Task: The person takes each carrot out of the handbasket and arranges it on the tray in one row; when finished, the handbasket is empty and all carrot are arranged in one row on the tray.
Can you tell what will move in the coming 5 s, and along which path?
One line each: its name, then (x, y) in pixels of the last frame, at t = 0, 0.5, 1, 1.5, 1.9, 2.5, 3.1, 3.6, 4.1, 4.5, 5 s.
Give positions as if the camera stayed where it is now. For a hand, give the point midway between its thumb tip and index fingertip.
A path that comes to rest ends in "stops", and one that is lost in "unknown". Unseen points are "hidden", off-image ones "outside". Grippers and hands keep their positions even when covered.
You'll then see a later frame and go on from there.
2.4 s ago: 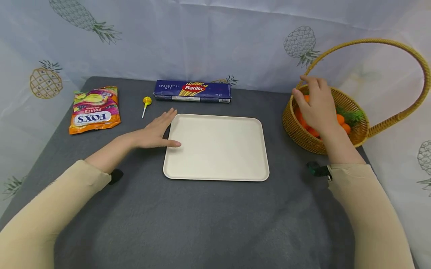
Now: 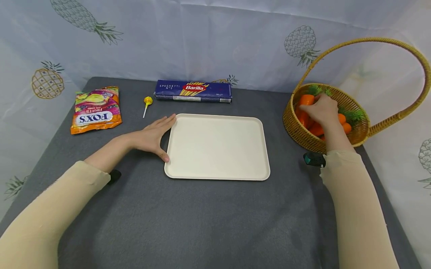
orange carrot with green top: (305, 108) (309, 107) (317, 102) (316, 97) (306, 96) (289, 100) (272, 105) (257, 110) (239, 115) (226, 121) (213, 126)
right hand: (311, 100) (317, 95) (328, 87) (327, 82) (318, 80) (299, 84) (280, 89) (264, 94) (244, 99) (230, 106) (214, 109)

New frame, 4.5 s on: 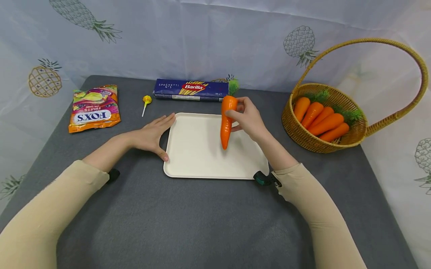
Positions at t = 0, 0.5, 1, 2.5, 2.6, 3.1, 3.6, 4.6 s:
orange carrot with green top: (227, 120) (214, 124) (201, 125) (181, 138) stops
right hand: (229, 105) (214, 109) (202, 109) (181, 125) (181, 126) (179, 128) (179, 128) (182, 127)

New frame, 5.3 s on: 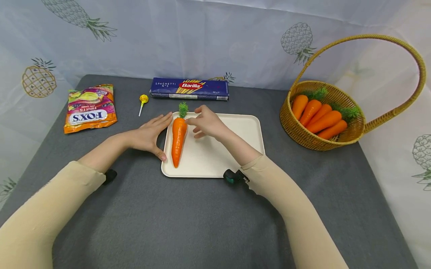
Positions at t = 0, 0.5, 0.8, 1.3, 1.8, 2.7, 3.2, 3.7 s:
right hand: (189, 115) (202, 102) (215, 89) (244, 72) (284, 65) (346, 77) (354, 84) unknown

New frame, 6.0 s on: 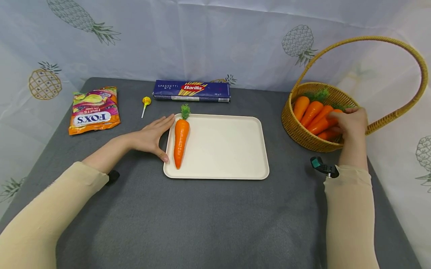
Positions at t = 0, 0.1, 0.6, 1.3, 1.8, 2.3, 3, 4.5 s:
orange carrot with green top: (326, 122) (326, 122) (331, 114) (328, 103) (308, 103) (294, 104) (272, 111) (231, 127)
right hand: (338, 112) (338, 112) (349, 101) (350, 87) (327, 86) (310, 88) (284, 92) (237, 108)

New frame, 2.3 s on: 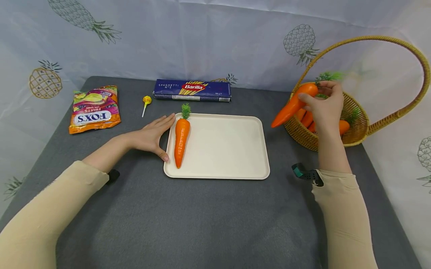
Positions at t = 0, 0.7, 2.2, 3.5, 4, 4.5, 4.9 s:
orange carrot with green top: (296, 104) (273, 110) (232, 127) (209, 139) (200, 142) (193, 142) (194, 142)
right hand: (311, 88) (285, 92) (238, 107) (211, 119) (201, 122) (195, 122) (195, 123)

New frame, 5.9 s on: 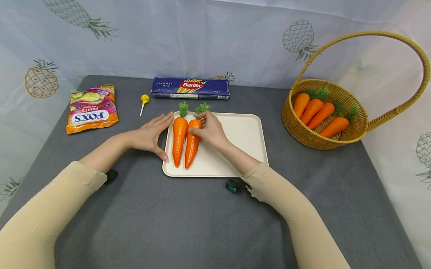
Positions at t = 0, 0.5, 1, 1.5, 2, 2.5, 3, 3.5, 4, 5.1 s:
right hand: (193, 123) (195, 121) (196, 119) (198, 119) (201, 115) (207, 107) (220, 93) (240, 80) (260, 73) (304, 71)

